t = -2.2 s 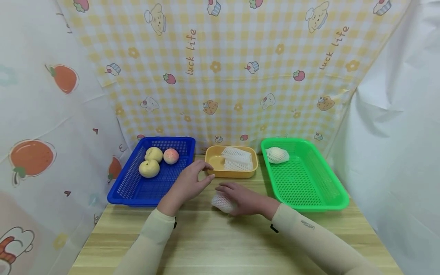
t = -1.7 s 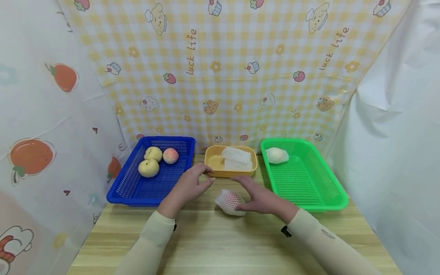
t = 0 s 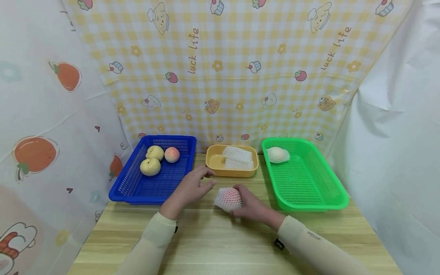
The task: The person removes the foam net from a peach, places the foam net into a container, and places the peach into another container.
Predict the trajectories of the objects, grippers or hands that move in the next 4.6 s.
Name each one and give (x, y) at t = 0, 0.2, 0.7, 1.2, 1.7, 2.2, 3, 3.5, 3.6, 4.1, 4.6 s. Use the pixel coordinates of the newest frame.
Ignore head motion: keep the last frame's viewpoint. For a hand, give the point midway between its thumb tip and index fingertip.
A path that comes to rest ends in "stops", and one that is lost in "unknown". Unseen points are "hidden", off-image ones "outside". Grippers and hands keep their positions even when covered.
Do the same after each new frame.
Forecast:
pink peach: (230, 199) (232, 193) (236, 183) (233, 185) (233, 186) (232, 186) (226, 183) (220, 179) (219, 179) (216, 177) (214, 177)
white foam net: (228, 199) (230, 193) (235, 183) (232, 185) (231, 186) (231, 186) (228, 184) (228, 180) stops
left hand: (213, 181) (211, 180) (213, 182) (218, 186) (220, 187) (222, 187) (225, 183) (222, 179) (221, 178) (217, 178) (216, 177)
right hand: (230, 201) (231, 195) (234, 186) (232, 188) (231, 189) (229, 190) (225, 185) (227, 183) (228, 183) (230, 182) (233, 181)

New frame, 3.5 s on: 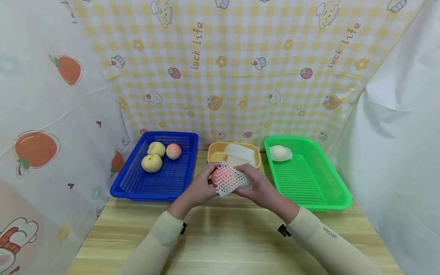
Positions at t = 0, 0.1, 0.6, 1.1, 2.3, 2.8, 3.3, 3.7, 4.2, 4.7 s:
pink peach: (223, 178) (222, 178) (219, 176) (216, 175) (206, 171) stops
white foam net: (230, 179) (230, 179) (230, 176) (230, 175) (221, 148) (218, 144) (217, 156) (221, 160) stops
left hand: (224, 177) (224, 177) (220, 176) (218, 175) (208, 170) stops
right hand: (230, 182) (230, 182) (233, 181) (235, 180) (229, 149) (226, 144) (221, 158) (225, 161) stops

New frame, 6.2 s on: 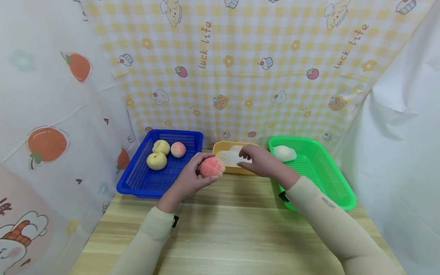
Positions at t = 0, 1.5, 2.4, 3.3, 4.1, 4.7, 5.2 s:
pink peach: (212, 167) (213, 174) (189, 159) (179, 152) (179, 152) (180, 158) (178, 162)
left hand: (214, 167) (216, 174) (191, 159) (179, 151) (178, 153) (178, 158) (178, 160)
right hand: (237, 162) (246, 176) (246, 181) (247, 186) (247, 188) (248, 190) (249, 192)

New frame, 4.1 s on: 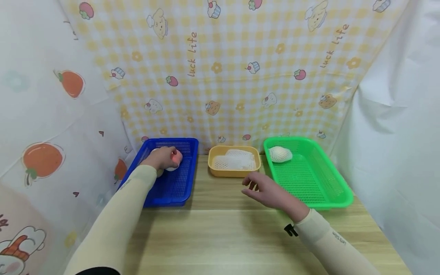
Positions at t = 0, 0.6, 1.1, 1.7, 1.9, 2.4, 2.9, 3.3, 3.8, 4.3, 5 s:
pink peach: (174, 159) (175, 164) (174, 169) stops
left hand: (173, 159) (173, 165) (174, 166) (174, 166) (176, 167) (175, 163) (192, 154) (215, 167) (226, 174) (249, 182) (276, 189)
right hand: (240, 190) (241, 192) (243, 193) (244, 194) (244, 194) (244, 194) (244, 193) (247, 194) (252, 192) (273, 185) (292, 183)

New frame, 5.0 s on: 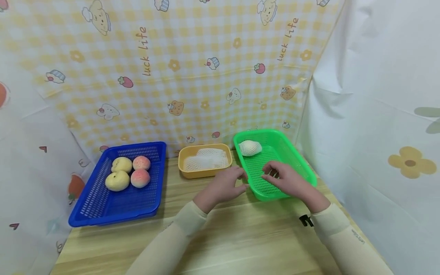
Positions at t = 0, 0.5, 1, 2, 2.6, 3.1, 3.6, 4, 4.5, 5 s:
left hand: (246, 185) (262, 187) (265, 187) (264, 187) (264, 189) (264, 190) (263, 190) (264, 191) (263, 190) (245, 185)
right hand: (261, 176) (264, 172) (263, 164) (245, 144) (243, 148) (244, 147) (247, 144) (249, 144) (251, 146) (248, 150)

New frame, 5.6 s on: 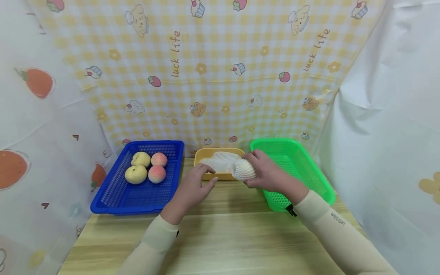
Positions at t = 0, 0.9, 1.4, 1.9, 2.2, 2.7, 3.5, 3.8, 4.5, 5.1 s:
pale yellow peach wrapped in foam net: (244, 170) (224, 185) (216, 198) (212, 204) (212, 205) (213, 206) (216, 206) (216, 206) (215, 205) (216, 198)
left hand: (214, 178) (203, 178) (203, 178) (203, 179) (204, 179) (203, 180) (202, 183) (203, 187) (203, 196) (199, 195)
right hand: (241, 172) (222, 187) (213, 200) (211, 206) (209, 208) (210, 207) (220, 194) (219, 196) (212, 204) (214, 199)

